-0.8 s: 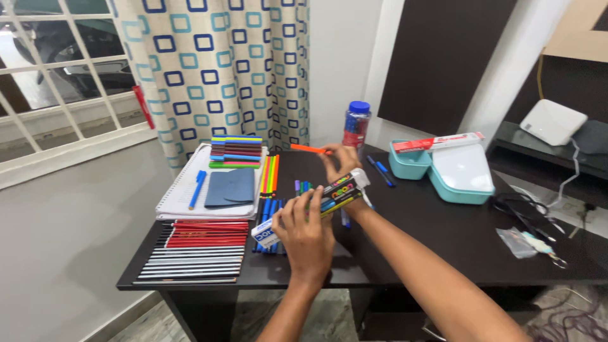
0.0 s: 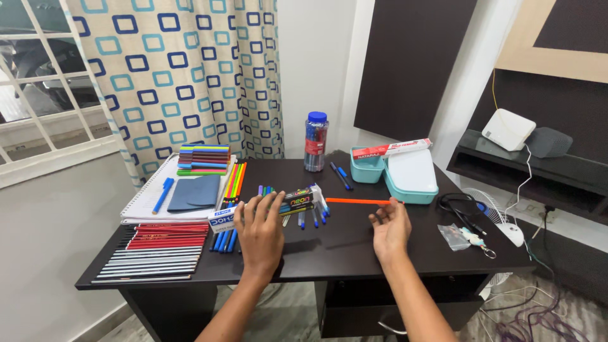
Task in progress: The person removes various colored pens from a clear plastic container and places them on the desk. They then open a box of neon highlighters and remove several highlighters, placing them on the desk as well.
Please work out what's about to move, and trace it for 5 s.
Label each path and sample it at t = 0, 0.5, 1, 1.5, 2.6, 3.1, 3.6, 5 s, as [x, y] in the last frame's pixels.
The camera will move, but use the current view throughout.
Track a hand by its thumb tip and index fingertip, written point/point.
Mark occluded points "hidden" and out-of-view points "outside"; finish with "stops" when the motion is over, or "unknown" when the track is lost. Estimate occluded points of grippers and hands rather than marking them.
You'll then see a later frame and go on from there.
neon pencil box: [266, 209] [270, 208] [272, 211] [271, 210] [279, 213] [277, 212] [267, 217] [261, 211]
neon orange pencil: [359, 201] [356, 203] [335, 206] [330, 205] hidden hidden hidden hidden
left hand: [278, 217]/[281, 193] [281, 220]/[286, 195] [285, 222]/[290, 197] [283, 221]/[287, 196] [292, 227]/[295, 199] [290, 224]/[294, 198] [287, 225]/[282, 195] [283, 217]/[269, 191]
right hand: [395, 203]/[393, 200] [384, 200]/[382, 200] [358, 202]/[359, 193] [360, 202]/[362, 191] [350, 205]/[330, 216] [371, 199]/[341, 215] [323, 206]/[324, 200] [248, 197]/[241, 195]

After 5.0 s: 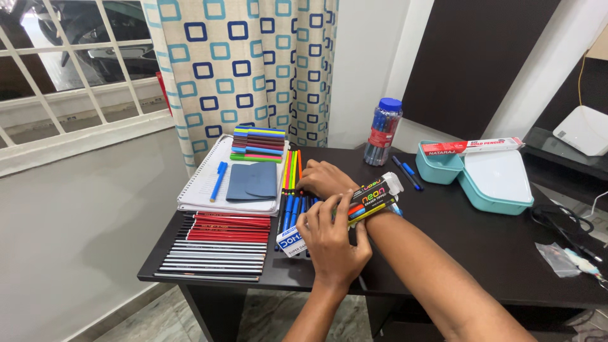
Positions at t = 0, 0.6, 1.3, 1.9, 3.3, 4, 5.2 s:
neon orange pencil: [300, 169] [343, 147] [430, 203] [424, 203] [404, 208] hidden hidden
left hand: [361, 223]/[349, 192] [360, 226]/[351, 194] [356, 226]/[361, 197] [354, 227]/[363, 199] [360, 230]/[370, 202] stops
right hand: [306, 191]/[299, 189] [357, 153]/[361, 147] [469, 205]/[466, 206] [462, 201]/[459, 203] [421, 209]/[417, 202] [408, 215]/[406, 213] [428, 208]/[403, 212]

